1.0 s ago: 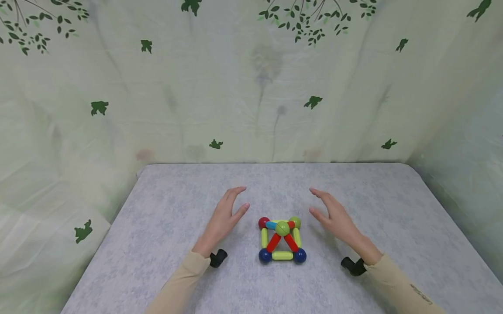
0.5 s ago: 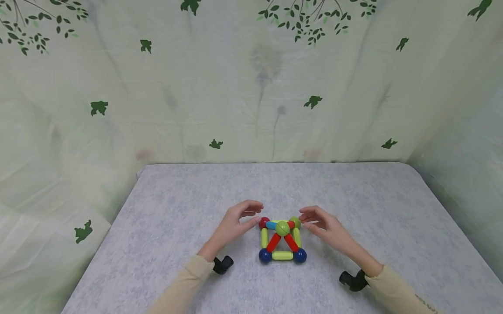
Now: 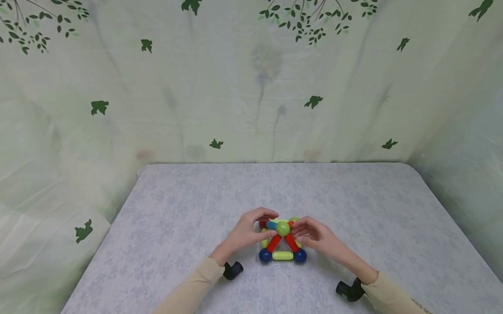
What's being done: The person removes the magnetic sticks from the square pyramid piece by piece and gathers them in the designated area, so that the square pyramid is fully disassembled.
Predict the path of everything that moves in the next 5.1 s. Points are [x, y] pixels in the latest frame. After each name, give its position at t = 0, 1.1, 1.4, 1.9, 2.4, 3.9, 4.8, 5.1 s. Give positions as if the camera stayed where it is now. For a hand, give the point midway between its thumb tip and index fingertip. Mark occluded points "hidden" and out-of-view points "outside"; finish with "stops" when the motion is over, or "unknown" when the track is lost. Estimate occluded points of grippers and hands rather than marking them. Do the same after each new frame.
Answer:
red magnetic stick: [273, 242] [273, 242] [273, 242] [273, 242] [273, 242] [268, 232] stops
red magnetic stick: [292, 242] [291, 241] [291, 241] [291, 241] [291, 242] [283, 250] [275, 253] [275, 253]
red magnetic stick: [291, 224] [291, 224] [291, 224] [291, 224] [291, 224] [294, 237] [291, 246] [291, 247]
light blue magnetic stick: [272, 225] [272, 225] [272, 225] [272, 225] [272, 225] hidden [286, 226] [287, 226]
dark blue magnetic ball: [266, 256] [266, 256] [266, 256] [266, 256] [266, 256] [260, 246] hidden hidden
left hand: [270, 224] [280, 230] [280, 230] [279, 230] [277, 229] [274, 225] stops
right hand: [287, 232] [281, 237] [281, 238] [282, 238] [281, 238] [292, 235] [278, 225] [277, 227]

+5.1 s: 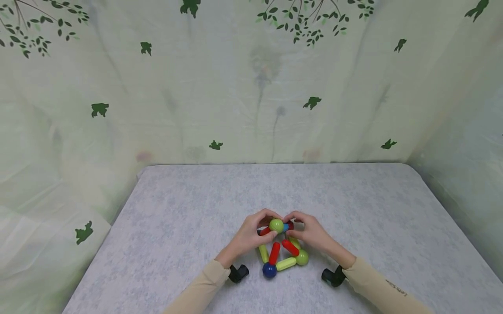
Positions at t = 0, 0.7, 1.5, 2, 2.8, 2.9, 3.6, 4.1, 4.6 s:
green magnetic ball: [277, 226] [278, 225] [278, 226] [272, 219] [264, 193] [265, 191] [269, 185] [275, 184] [278, 183]
red magnetic stick: [265, 231] [267, 232] [273, 236] stops
red magnetic stick: [291, 248] [292, 254] [292, 260] stops
light blue magnetic stick: [286, 227] [288, 232] [292, 236] stops
left hand: [271, 226] [273, 226] [275, 228] [270, 220] [261, 193] [261, 192] [265, 185] [271, 183] [272, 182]
right hand: [277, 227] [280, 233] [287, 238] stops

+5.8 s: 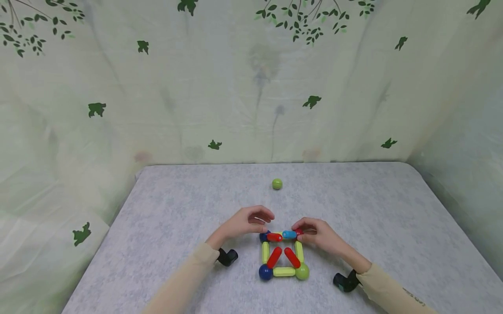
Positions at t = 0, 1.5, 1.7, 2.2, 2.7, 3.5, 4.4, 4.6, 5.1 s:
red magnetic stick: [274, 237] [275, 233] [275, 232] [264, 218] [243, 199] [238, 194] stops
left hand: [263, 223] [268, 235] [268, 233] [257, 219] [237, 200] [231, 195] [245, 208] [251, 221] [265, 242]

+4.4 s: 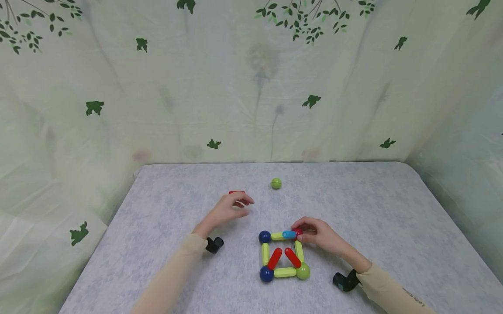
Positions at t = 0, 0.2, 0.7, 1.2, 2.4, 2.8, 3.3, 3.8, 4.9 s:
red magnetic stick: [274, 258] [274, 258] [275, 254] [275, 250] [257, 225] [240, 204] [236, 198] stops
left hand: [244, 208] [250, 220] [264, 242] [271, 250] [252, 226] [234, 205] [229, 199] [230, 196] [271, 240]

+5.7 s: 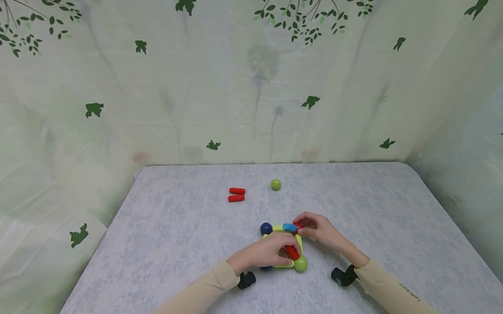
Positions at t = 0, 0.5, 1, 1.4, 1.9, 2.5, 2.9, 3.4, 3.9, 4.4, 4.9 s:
red magnetic stick: [292, 252] [290, 254] [286, 250] [268, 235] [246, 212] [237, 201] stops
left hand: [290, 259] [289, 261] [286, 255] [267, 239] [244, 215] [233, 202] [233, 199] [237, 199] [267, 219] [287, 231] [282, 228]

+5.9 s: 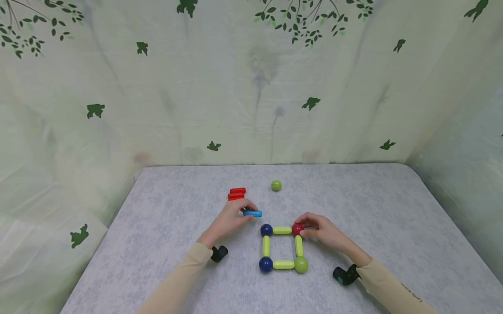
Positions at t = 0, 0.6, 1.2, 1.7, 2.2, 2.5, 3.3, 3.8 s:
light blue magnetic stick: [252, 213] [236, 207] stops
dark blue magnetic ball: [266, 230] [266, 230] [266, 230] [266, 230] [267, 230] [266, 230] [261, 222] [268, 206]
left hand: [248, 214] [232, 208] [231, 206] [251, 219] [260, 232] [261, 231] [258, 225] [264, 207]

